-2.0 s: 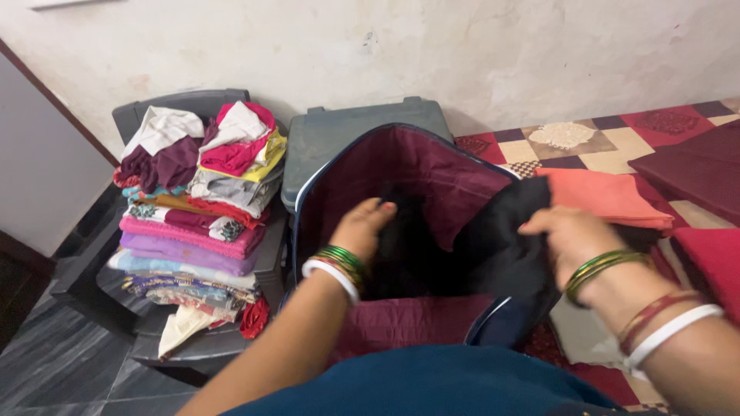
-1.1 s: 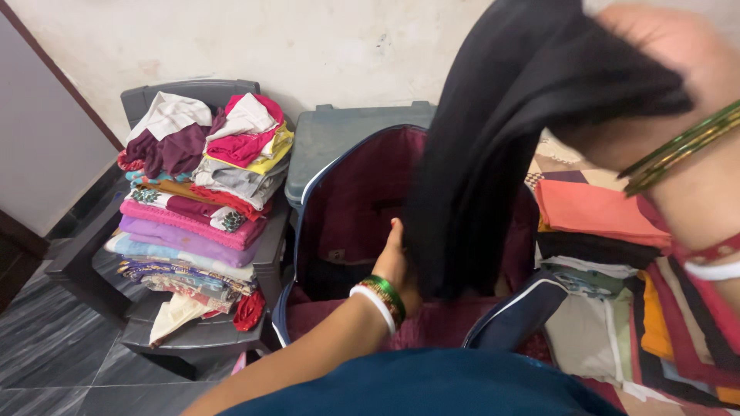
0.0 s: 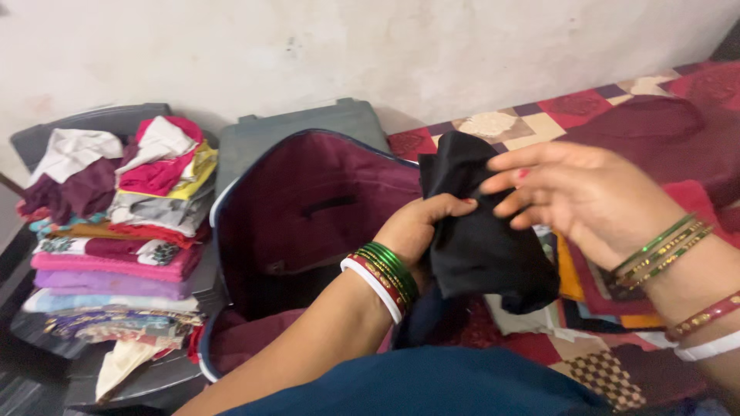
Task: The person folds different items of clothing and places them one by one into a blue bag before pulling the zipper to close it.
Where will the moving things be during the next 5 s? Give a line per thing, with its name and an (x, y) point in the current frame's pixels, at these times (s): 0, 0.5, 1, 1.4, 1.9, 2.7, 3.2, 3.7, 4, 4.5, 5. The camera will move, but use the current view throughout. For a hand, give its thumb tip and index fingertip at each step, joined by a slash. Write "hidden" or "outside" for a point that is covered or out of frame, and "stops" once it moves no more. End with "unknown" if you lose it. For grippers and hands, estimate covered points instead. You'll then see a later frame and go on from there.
black garment: (483, 231) (560, 296) (519, 328) (507, 346) (518, 336) stops
black garment: (295, 289) (295, 289) (295, 289) (295, 289) (295, 289) (353, 288) (355, 286) (350, 286) (359, 283) (343, 216) (404, 129)
blue bag with maroon lining: (324, 248) (324, 248) (324, 248) (324, 248) (324, 248) (347, 251) (343, 253) (342, 253) (345, 254) stops
left hand: (472, 195)/(497, 205) (507, 241)/(526, 257) (489, 350)/(487, 354) (486, 363)/(472, 348) (378, 231)/(384, 232) (297, 316)/(288, 320) (302, 315)/(295, 318) (307, 310)/(298, 313) (307, 305)/(299, 308) (330, 210)/(340, 191) (277, 9)/outside
right hand: (528, 170)/(501, 166) (599, 285)/(578, 292) (566, 335)/(556, 310) (554, 338)/(544, 330) (476, 249)/(466, 240) (395, 281)/(400, 269) (390, 290)/(395, 275) (392, 289)/(397, 277) (397, 293)/(402, 279) (416, 243)/(420, 242) (439, 199)/(405, 191)

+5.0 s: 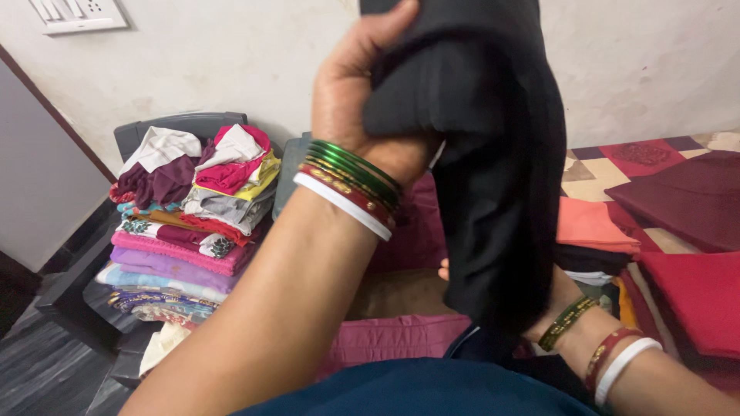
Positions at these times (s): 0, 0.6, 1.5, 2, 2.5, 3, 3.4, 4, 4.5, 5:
black garment: (486, 144) (511, 305) (588, 266) (722, 283) (687, 229) (709, 286) (646, 302) (577, 392) (537, 392) (537, 392)
blue bag with maroon lining: (405, 272) (405, 272) (405, 272) (405, 272) (405, 272) (405, 272) (405, 272) (405, 272) (405, 272) (398, 288)
left hand: (402, 14)/(440, 3) (372, 264)/(377, 251) (607, 204)/(565, 191) (646, 255)/(673, 224) (598, 209)/(634, 177) (629, 261)/(634, 271) (601, 271)/(591, 251) (534, 405)/(504, 368) (616, 376)/(603, 358) (394, 276)/(392, 277)
right hand: (503, 223)/(466, 212) (626, 315)/(628, 274) (605, 207)/(566, 200) (733, 222)/(693, 186) outside/(699, 254) outside/(704, 233) (711, 353)/(657, 313) outside/(620, 377) (618, 368)/(596, 349) (513, 323)/(498, 296)

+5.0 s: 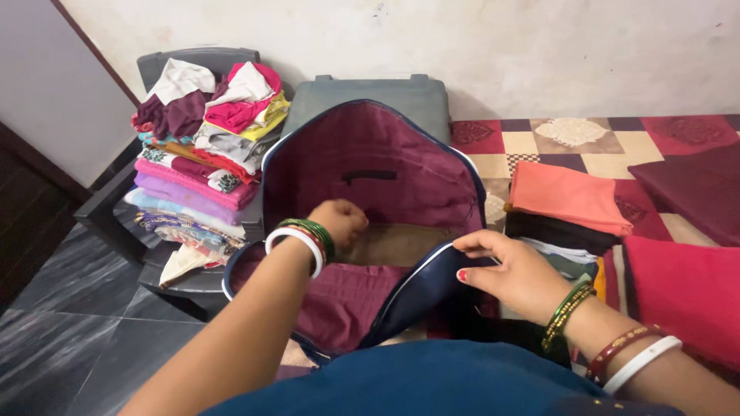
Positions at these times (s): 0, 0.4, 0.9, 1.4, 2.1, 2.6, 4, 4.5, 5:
brown trousers: (393, 245) (393, 245) (368, 232) (372, 234) (391, 239) (347, 195) (419, 71) (453, 165) (327, 259)
blue bag with maroon lining: (370, 231) (369, 225) (354, 193) (367, 178) (357, 197) (335, 190) stops
left hand: (365, 219)/(366, 220) (414, 275)/(412, 264) (445, 259)/(457, 235) (452, 232)/(455, 226) (397, 207)/(400, 214) (311, 113)/(312, 120) (350, 166)/(421, 188) (286, 159)/(313, 150) (206, 229)/(229, 215)
right hand: (462, 276)/(456, 249) (433, 275)/(437, 235) (458, 280)/(457, 251) (470, 261)/(465, 239) (455, 240)/(456, 228) (365, 213)/(377, 182) outside (636, 65)/(614, 91) (443, 264)/(439, 254)

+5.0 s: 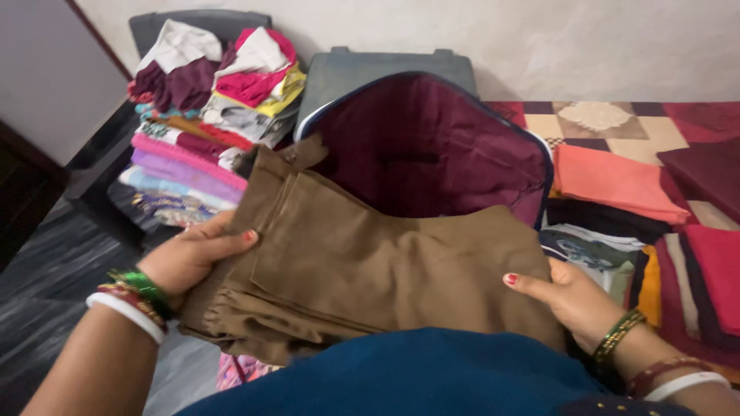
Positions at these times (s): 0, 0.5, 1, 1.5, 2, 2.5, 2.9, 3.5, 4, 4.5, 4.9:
brown trousers: (382, 272) (391, 278) (404, 270) (403, 270) (386, 272) (379, 271) (401, 249) (448, 208) (489, 209) (509, 213) (495, 209)
left hand: (246, 238)/(266, 220) (278, 283)/(272, 253) (298, 269)/(285, 264) (338, 270)/(314, 268) (325, 269)/(292, 262) (328, 249)/(323, 232) (301, 228)/(301, 208) (440, 184)/(442, 179) (408, 149)/(435, 152) (437, 158)/(465, 164) (440, 156)/(459, 165)
right hand: (511, 278)/(499, 265) (484, 274)/(490, 269) (498, 269)/(505, 266) (482, 272)/(483, 271) (463, 251)/(462, 263) (448, 256)/(450, 269) (480, 208)/(468, 193) (422, 249)/(402, 133) (619, 158)/(621, 123) (617, 149)/(610, 141) (592, 161)/(582, 152)

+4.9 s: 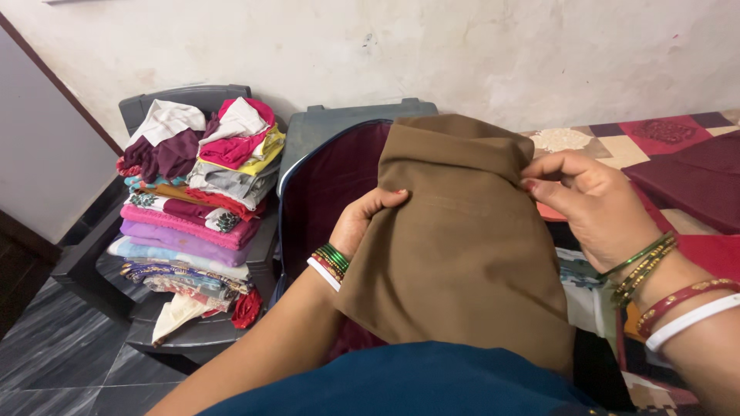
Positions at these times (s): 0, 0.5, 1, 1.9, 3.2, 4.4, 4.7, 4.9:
brown trousers: (457, 237) (427, 224) (445, 229) (426, 221) (479, 236) (580, 323) (579, 324) (568, 338)
left hand: (400, 194)/(421, 199) (397, 167)/(413, 172) (396, 169)/(418, 175) (357, 176)/(384, 177) (398, 205)/(415, 197) (547, 303)/(550, 259) (551, 319)/(541, 280) (530, 333)/(508, 296)
right hand: (534, 185)/(525, 178) (511, 176)/(508, 165) (555, 144)/(537, 150) (555, 136)/(550, 133) (625, 118)/(609, 129) (644, 386)/(636, 304) (677, 412)/(629, 338) outside/(603, 376)

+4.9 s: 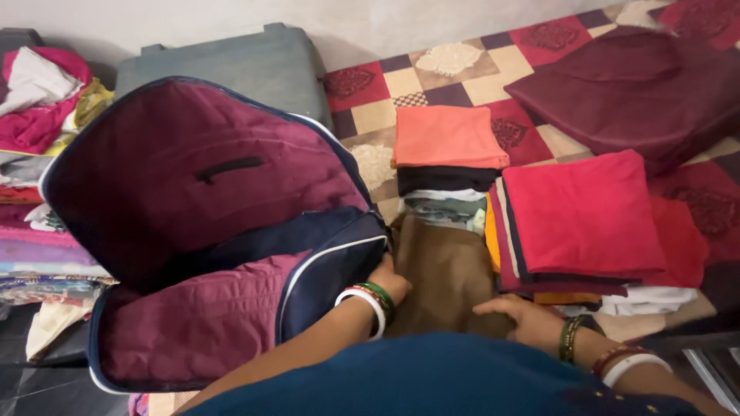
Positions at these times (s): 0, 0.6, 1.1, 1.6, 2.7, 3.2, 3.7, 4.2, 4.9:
navy blue garment: (266, 240) (266, 240) (266, 240) (266, 240) (290, 243) (275, 248) (112, 303) (131, 240) (189, 244)
blue bag with maroon lining: (220, 233) (220, 233) (220, 233) (263, 231) (191, 235) (144, 249) outside stops
left hand: (409, 282)/(391, 247) (397, 291)/(383, 258) (409, 303)/(421, 283) (246, 299)/(252, 293) (246, 256)/(255, 241) (237, 261)/(258, 247) (133, 248)/(170, 227) (9, 235)/(38, 214) (88, 218)/(115, 221)
right hand: (506, 342)/(472, 309) (493, 345)/(477, 301) (441, 282)/(436, 281) (273, 273)/(277, 248) (267, 313)/(277, 294) (268, 314)/(278, 295) (232, 267)/(241, 228) (301, 147)/(309, 134) (270, 100)/(275, 112)

